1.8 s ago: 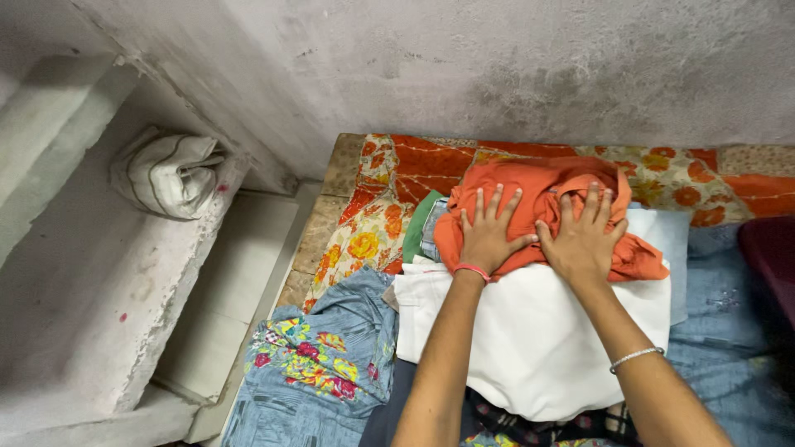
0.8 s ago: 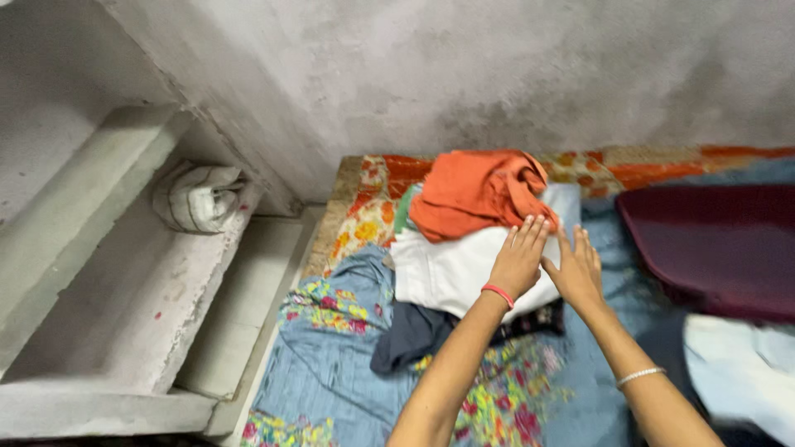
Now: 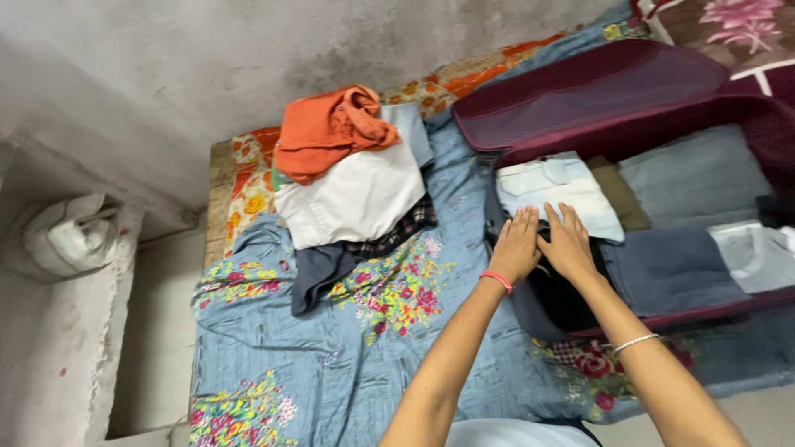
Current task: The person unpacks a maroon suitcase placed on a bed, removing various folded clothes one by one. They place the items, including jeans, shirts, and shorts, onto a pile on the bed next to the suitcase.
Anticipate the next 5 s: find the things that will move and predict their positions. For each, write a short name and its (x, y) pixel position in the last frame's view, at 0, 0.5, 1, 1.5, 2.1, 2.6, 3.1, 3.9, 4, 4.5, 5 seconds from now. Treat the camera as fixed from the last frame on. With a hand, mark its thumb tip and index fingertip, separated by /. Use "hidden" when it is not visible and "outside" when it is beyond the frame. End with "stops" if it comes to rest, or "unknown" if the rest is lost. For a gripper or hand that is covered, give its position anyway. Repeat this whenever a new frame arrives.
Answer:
light blue faded jeans: (559, 194) (559, 194) (559, 194) (562, 205) (608, 230) (589, 233) (611, 241) (615, 238) (621, 235) (626, 230) (629, 238)
left hand: (535, 245)/(535, 208) (559, 270)/(547, 230) (544, 256)/(512, 228) (551, 255)/(524, 220) (553, 215)/(550, 218) (549, 219)/(534, 216) (526, 222)/(493, 214) (532, 243)/(517, 216) (533, 246)/(533, 217) (566, 227)/(555, 232) (560, 222)/(534, 221)
right hand: (536, 240)/(549, 202) (580, 261)/(596, 238) (547, 247)/(549, 217) (546, 226)/(547, 218) (660, 223)/(632, 220) (643, 212)/(620, 208) (683, 238)/(739, 246) (651, 227)/(639, 226) (712, 217)/(709, 213) (708, 234)/(719, 222) (708, 233)/(720, 230)

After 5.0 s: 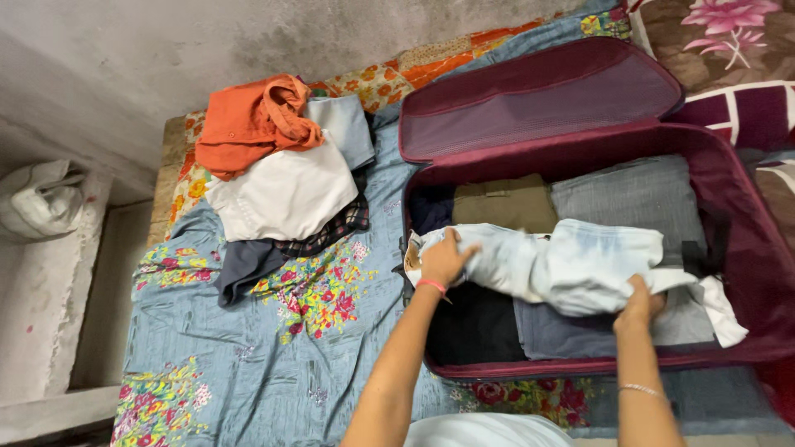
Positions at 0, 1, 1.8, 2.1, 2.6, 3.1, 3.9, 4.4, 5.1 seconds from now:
light blue faded jeans: (549, 264) (485, 281) (360, 255) (307, 232) (251, 106) (265, 119) stops
left hand: (474, 242)/(454, 236) (446, 273)/(444, 255) (290, 266)/(299, 243) (237, 242)/(241, 228) (209, 133)/(198, 121) (294, 201)/(285, 176) (329, 207)/(321, 174) (392, 239)/(388, 204) (452, 277)/(445, 247)
right hand: (634, 267)/(652, 264) (521, 301)/(504, 278) (394, 272)/(379, 248) (343, 238)/(333, 226) (275, 129)/(276, 123) (293, 179)/(293, 184) (328, 187)/(325, 181) (389, 218)/(386, 212) (479, 263)/(473, 253)

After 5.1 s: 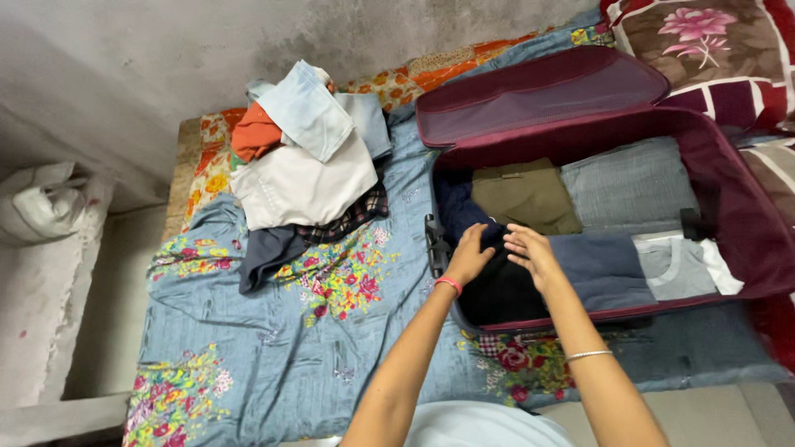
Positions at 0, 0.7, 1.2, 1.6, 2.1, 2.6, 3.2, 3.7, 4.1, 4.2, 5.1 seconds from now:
navy shorts with white piping: (462, 209) (461, 213) (468, 216) (539, 217) (540, 214) (523, 215) (517, 222) (512, 225) (443, 212) (412, 216) (309, 163)
left hand: (492, 250)/(482, 223) (465, 253)/(447, 231) (468, 257)/(453, 234) (496, 247)/(471, 213) (469, 197)/(466, 198) (480, 248)/(467, 247) (511, 231)/(501, 231) (471, 215)/(476, 213) (396, 210)/(405, 208) (366, 216)/(374, 214) (257, 148)/(267, 149)
right hand: (519, 233)/(510, 227) (479, 246)/(480, 222) (500, 237)/(497, 228) (571, 220)/(560, 212) (622, 207)/(631, 210) (524, 261)/(528, 239) (541, 228)/(539, 229) (552, 216)/(532, 214) (491, 193)/(467, 193) (456, 195)/(432, 195) (327, 132)/(317, 136)

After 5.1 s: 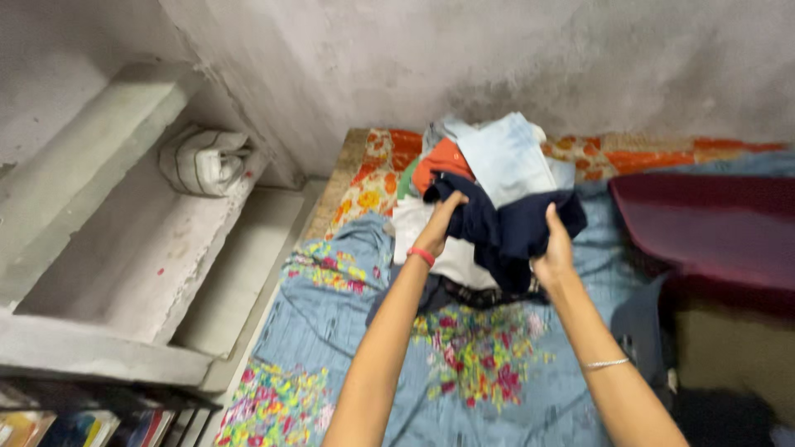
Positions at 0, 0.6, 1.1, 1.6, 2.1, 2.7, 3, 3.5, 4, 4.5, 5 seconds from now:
navy shorts with white piping: (507, 227) (508, 145) stops
left hand: (462, 196)/(466, 197) (518, 230)/(514, 212) (553, 246)/(547, 229) (647, 340)/(639, 313) (732, 440)/(721, 406) outside outside outside outside outside outside
right hand: (553, 205)/(531, 202) (503, 223)/(492, 224) (539, 241)/(537, 232) (647, 320)/(644, 306) outside/(750, 438) outside outside outside outside outside outside

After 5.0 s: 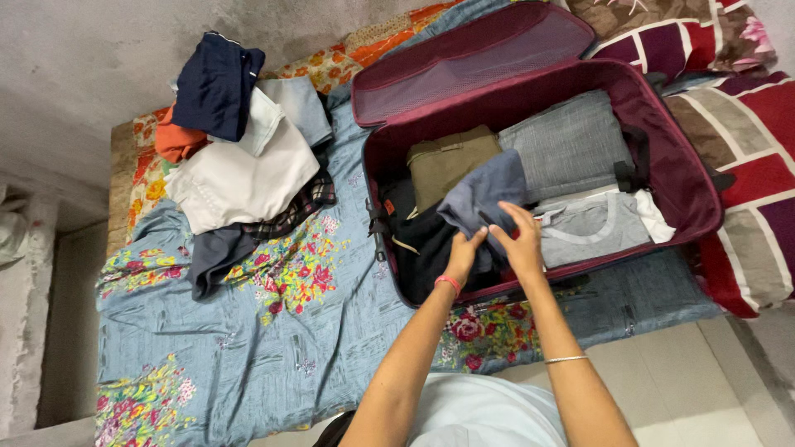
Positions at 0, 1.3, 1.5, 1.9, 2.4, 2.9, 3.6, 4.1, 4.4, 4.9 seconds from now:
slate blue garment: (484, 199) (486, 239) (499, 228) (490, 218) (495, 216) (484, 224) (473, 243) (413, 235) (346, 233) (242, 245)
left hand: (484, 228)/(486, 226) (439, 223)/(427, 224) (395, 205)/(410, 211) (479, 252)/(479, 210) (455, 252)/(452, 239) (417, 213)/(427, 207) (437, 225)/(454, 223) (389, 221)/(409, 218) (335, 228)/(351, 220) (240, 240)/(247, 229)
right hand: (491, 230)/(503, 206) (537, 225)/(526, 227) (570, 219)/(547, 214) (555, 220)/(539, 218) (578, 225)/(567, 215) (566, 222)/(552, 216) (503, 225)/(490, 222) (460, 216)/(446, 209) (399, 209)/(386, 202) (294, 215)/(287, 208)

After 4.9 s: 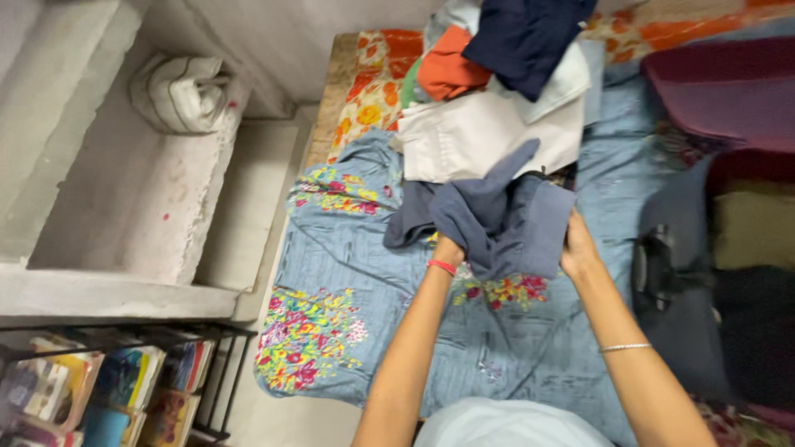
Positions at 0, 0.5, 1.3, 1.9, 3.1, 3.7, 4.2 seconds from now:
slate blue garment: (502, 221) (469, 136) (460, 147) (465, 134) stops
left hand: (473, 205)/(478, 194) (436, 166)/(431, 132) (485, 165)/(481, 132) (515, 185)/(495, 146) (738, 296)/(761, 245) outside outside
right hand: (558, 203)/(547, 191) (536, 146)/(531, 121) (492, 170)/(508, 135) (530, 179)/(548, 146) (755, 281)/(788, 250) outside outside

